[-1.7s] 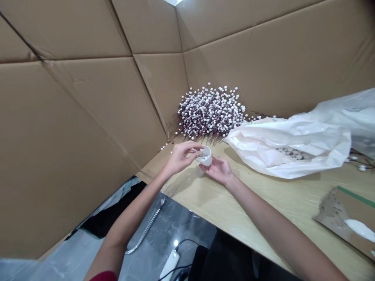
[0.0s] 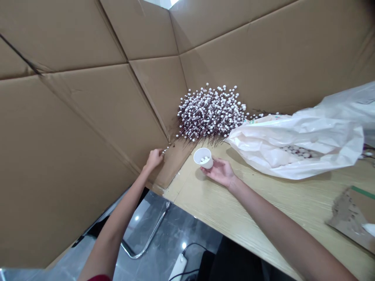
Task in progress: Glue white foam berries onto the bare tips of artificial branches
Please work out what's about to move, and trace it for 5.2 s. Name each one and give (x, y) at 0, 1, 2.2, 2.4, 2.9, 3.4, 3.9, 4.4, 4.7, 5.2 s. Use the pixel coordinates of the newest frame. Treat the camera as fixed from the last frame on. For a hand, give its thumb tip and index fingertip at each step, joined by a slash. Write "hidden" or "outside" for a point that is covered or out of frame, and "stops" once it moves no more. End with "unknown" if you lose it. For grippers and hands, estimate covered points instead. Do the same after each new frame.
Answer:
white foam berry: hidden hidden hidden hidden hidden hidden hidden (161, 160) (182, 147) hidden
left hand: (161, 153)/(165, 152) (167, 156)/(166, 154) (162, 157)/(162, 159) (160, 159)/(161, 161) (157, 161)/(158, 163) (156, 163)/(157, 167) (157, 163)/(159, 164) (161, 161)/(162, 159) (184, 152)/(183, 147) (175, 139)/(172, 140)

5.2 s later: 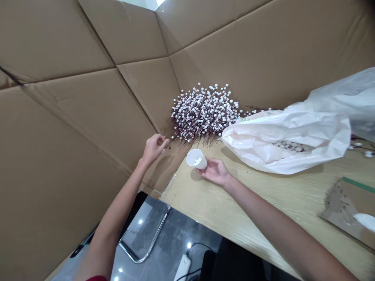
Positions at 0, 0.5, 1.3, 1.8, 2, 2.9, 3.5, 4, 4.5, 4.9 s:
left hand: (169, 142)/(166, 144) (161, 151)/(164, 152) (160, 155)/(162, 156) unknown

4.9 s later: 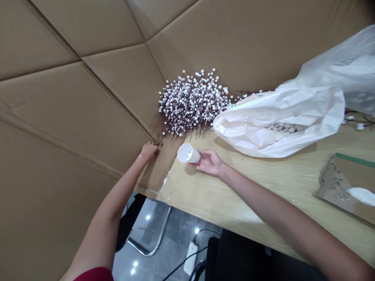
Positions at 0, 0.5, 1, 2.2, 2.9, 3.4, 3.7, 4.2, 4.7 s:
white foam berry: hidden hidden hidden hidden (178, 144) (186, 150) (184, 148) hidden hidden
left hand: (153, 152)/(155, 151) (153, 152)/(154, 151) (159, 148)/(162, 147) (160, 141)/(161, 142) (179, 145)/(179, 143) (186, 150)/(185, 147) (185, 149)/(184, 148) (181, 149)/(185, 147) (180, 145)/(185, 147)

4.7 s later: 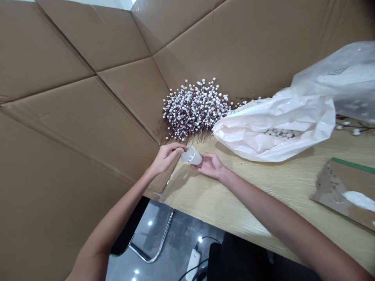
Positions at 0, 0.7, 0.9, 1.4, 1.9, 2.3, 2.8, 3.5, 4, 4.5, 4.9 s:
small white cup: (191, 156) (194, 157) (193, 158) (159, 156) (190, 152) (266, 163) hidden hidden hidden hidden hidden
left hand: (182, 149)/(187, 151) (196, 165)/(185, 146) (197, 167)/(186, 147) (167, 157)/(153, 148) (200, 161)/(178, 134) (274, 178)/(261, 143) (259, 162)/(255, 161) (253, 165)/(254, 166) (256, 168)/(256, 167) (267, 172)/(258, 169) (248, 211)/(249, 196)
right hand: (200, 156)/(199, 154) (200, 154)/(197, 153) (199, 156)/(194, 154) (199, 156)/(190, 158) (207, 124)/(207, 147) (284, 165)/(303, 180) unknown

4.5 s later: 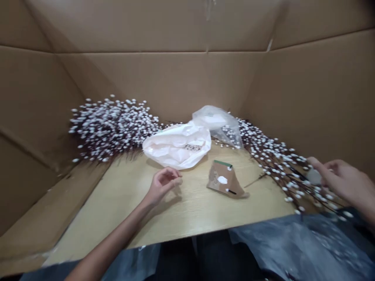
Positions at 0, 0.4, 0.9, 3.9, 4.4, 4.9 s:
left hand: (180, 180)/(176, 180) (151, 206)/(161, 200) (139, 208)/(160, 202) (162, 162)/(159, 179) (165, 160)/(162, 168) (174, 163)/(174, 170)
right hand: (302, 162)/(312, 173) (229, 179)/(230, 176) unknown

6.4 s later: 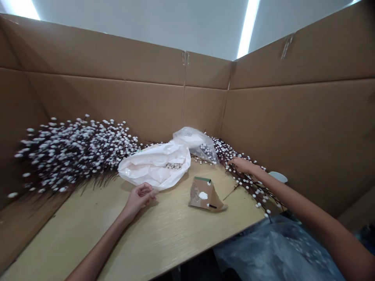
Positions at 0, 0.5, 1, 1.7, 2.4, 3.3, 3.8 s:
brown artificial branch with white berries and bare tips: hidden hidden (245, 148) (244, 120) (242, 127) (183, 176) (179, 173)
left hand: (160, 191)/(152, 193) (159, 197)/(153, 198) (160, 199)/(154, 200) (160, 194)/(157, 193) (161, 194)/(158, 193) (188, 199)/(182, 198) (183, 201)/(181, 207)
right hand: (231, 160)/(231, 160) (235, 163)/(234, 161) (241, 141)/(248, 140) (245, 116)/(249, 116) (235, 122)/(239, 119) (180, 163)/(185, 162) (177, 161)/(181, 162)

